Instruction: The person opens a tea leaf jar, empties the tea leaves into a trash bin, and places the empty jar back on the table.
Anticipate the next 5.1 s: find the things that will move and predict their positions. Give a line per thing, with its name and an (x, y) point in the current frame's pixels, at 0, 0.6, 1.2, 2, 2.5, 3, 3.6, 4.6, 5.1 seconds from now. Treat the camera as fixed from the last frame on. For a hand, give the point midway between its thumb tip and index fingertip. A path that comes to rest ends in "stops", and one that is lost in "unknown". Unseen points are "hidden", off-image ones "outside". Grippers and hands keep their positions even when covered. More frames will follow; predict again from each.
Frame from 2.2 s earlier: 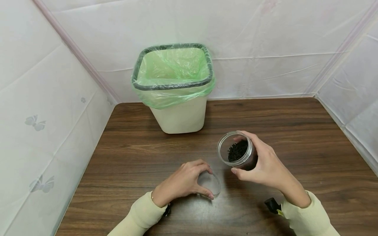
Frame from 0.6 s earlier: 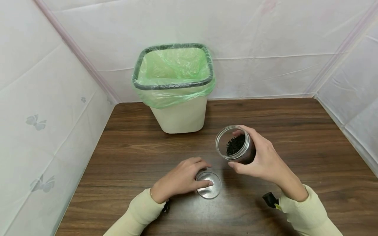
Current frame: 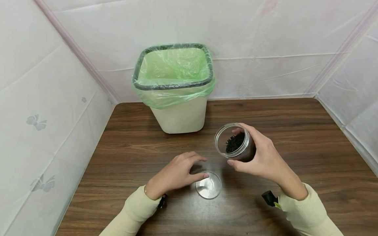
clear plastic tea jar: (235, 143) (235, 142) (235, 141) (234, 136) (235, 133) (234, 132) (235, 128) (235, 124) (236, 121)
left hand: (203, 169) (200, 165) (196, 160) (188, 151) (181, 144) (175, 139) (171, 134) (157, 123) (149, 118)
right hand: (228, 145) (227, 143) (227, 142) (226, 138) (227, 135) (226, 134) (228, 130) (232, 125) (231, 122)

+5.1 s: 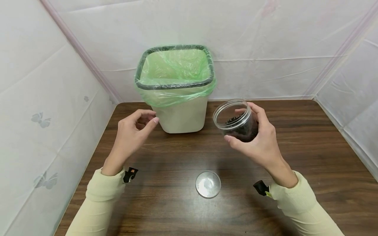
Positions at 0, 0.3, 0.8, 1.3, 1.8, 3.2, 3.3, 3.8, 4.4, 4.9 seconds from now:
clear plastic tea jar: (236, 121) (236, 119) (236, 119) (235, 117) (233, 116) (231, 110) (231, 110) (231, 106) (230, 102) (228, 99)
left hand: (151, 117) (147, 113) (143, 109) (138, 106) (135, 100) (129, 84) (129, 84) (130, 79) (130, 73) (131, 68)
right hand: (231, 122) (231, 121) (231, 120) (228, 117) (228, 115) (226, 110) (226, 109) (226, 106) (225, 102) (224, 99)

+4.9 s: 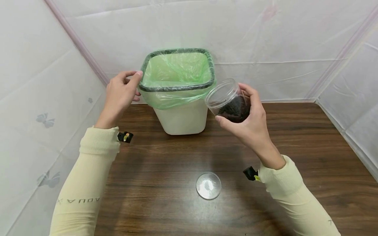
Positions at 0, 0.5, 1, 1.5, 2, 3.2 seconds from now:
clear plastic tea jar: (228, 101) (227, 97) (227, 95) (225, 92) (226, 87) (223, 76)
right hand: (224, 101) (221, 97) (220, 93) (220, 88) (223, 85) (219, 75)

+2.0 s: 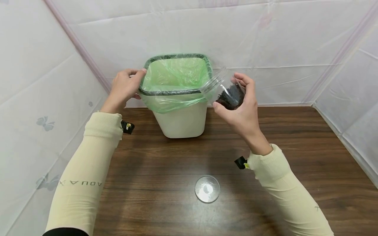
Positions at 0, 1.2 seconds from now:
clear plastic tea jar: (223, 90) (221, 80)
right hand: (220, 89) (217, 79)

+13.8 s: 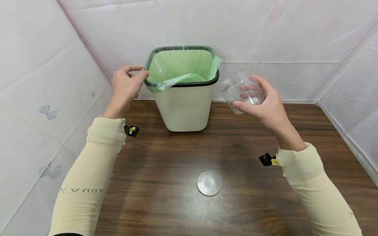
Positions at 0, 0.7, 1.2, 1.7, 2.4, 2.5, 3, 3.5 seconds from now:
clear plastic tea jar: hidden (242, 103) (243, 109) (243, 114) (244, 122) (244, 123) (244, 128) (244, 133)

